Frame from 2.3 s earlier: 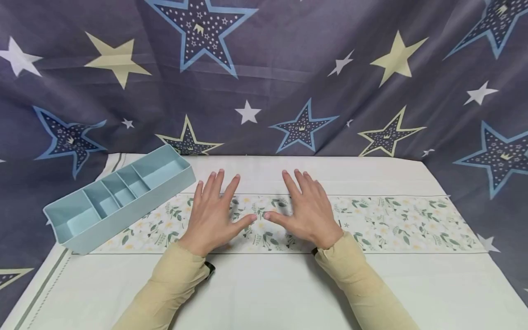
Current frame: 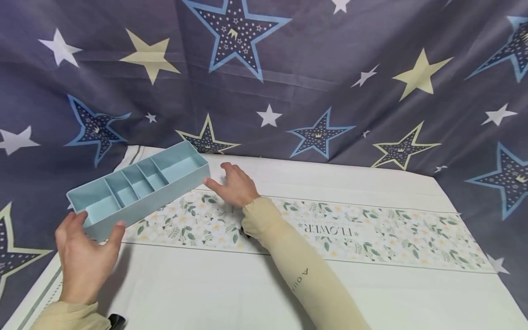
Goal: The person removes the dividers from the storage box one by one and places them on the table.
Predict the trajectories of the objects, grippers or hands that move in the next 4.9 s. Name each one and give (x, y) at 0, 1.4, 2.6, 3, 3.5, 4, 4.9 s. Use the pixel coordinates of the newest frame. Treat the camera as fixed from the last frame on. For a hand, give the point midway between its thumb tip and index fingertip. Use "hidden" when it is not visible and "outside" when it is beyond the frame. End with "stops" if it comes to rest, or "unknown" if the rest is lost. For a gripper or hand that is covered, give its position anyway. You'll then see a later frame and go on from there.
light blue plastic storage box: (139, 191) (142, 193) (151, 193) (155, 192) (161, 191) (167, 190) (177, 189)
light blue flat divider: (114, 192) (114, 195) (123, 194) (126, 193) (133, 191) (140, 190) (150, 189)
left hand: (99, 218) (78, 225) (86, 219) (90, 217) (96, 215) (102, 213) (111, 210)
right hand: (208, 171) (201, 166) (208, 168) (212, 169) (217, 170) (223, 172) (232, 175)

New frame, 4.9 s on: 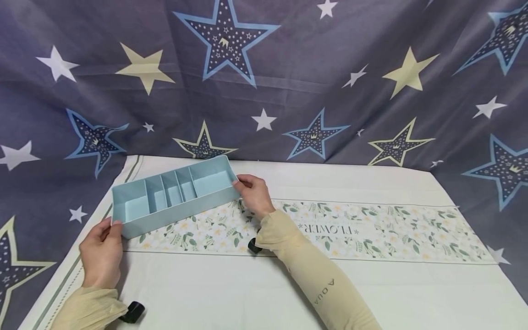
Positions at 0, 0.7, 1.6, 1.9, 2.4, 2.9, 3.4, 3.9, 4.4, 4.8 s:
light blue plastic storage box: (177, 195) (185, 195) (199, 192) (204, 191) (211, 191) (219, 190) (228, 190) (236, 189) (244, 188) (250, 187)
light blue flat divider: (149, 196) (159, 195) (174, 191) (179, 190) (186, 188) (196, 188) (204, 186) (212, 184) (221, 183) (226, 182)
left hand: (112, 219) (120, 214) (137, 208) (142, 206) (149, 204) (158, 202) (167, 199) (176, 196) (186, 194) (191, 193)
right hand: (230, 179) (238, 181) (252, 182) (256, 183) (263, 183) (270, 184) (278, 184) (286, 185) (294, 185) (301, 186)

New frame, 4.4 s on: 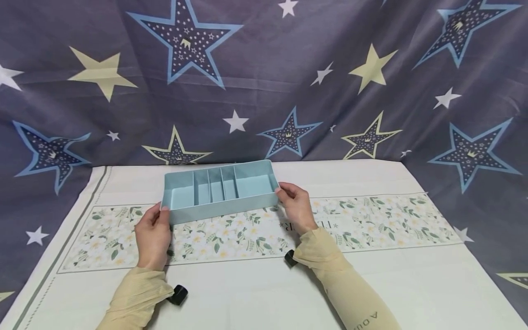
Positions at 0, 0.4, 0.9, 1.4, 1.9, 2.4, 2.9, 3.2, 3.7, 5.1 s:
light blue plastic storage box: (220, 192) (227, 190) (235, 189) (242, 187) (252, 186) (258, 185) stops
light blue flat divider: (196, 189) (201, 187) (210, 186) (218, 183) (228, 182) (235, 181) stops
left hand: (159, 203) (164, 201) (173, 198) (183, 195) (193, 191) (202, 190) stops
right hand: (272, 185) (278, 185) (284, 185) (291, 184) (300, 184) (306, 184) stops

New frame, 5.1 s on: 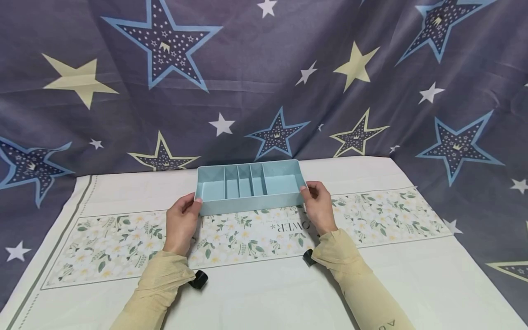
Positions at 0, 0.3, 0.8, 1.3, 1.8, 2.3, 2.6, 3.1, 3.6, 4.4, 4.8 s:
left hand: (193, 195) (193, 194) (195, 187) (211, 182) (217, 182) (220, 186) (218, 186) (218, 187) (218, 186) (218, 182) (217, 178)

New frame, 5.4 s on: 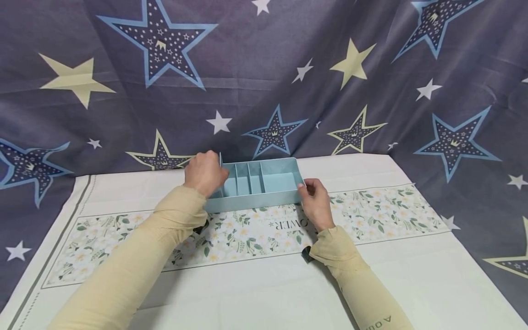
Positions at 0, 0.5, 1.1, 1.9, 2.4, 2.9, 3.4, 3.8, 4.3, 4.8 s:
light blue flat divider: (222, 171) (221, 169) (230, 174) (251, 208) (270, 226) (279, 228) (286, 227) stops
left hand: (213, 171) (212, 167) (220, 171) (239, 202) (257, 222) (264, 226) (272, 225) (275, 224) (274, 226) (272, 228)

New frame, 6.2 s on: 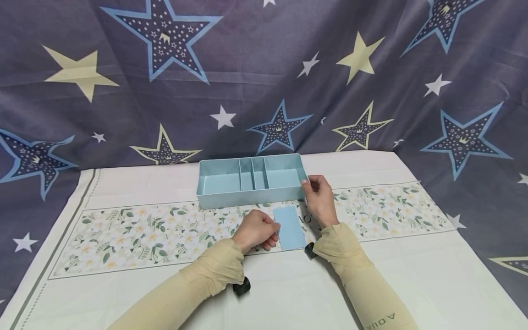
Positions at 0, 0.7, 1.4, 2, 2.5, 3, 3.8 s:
left hand: (272, 227) (266, 215) (250, 188) (242, 174) (234, 175) stops

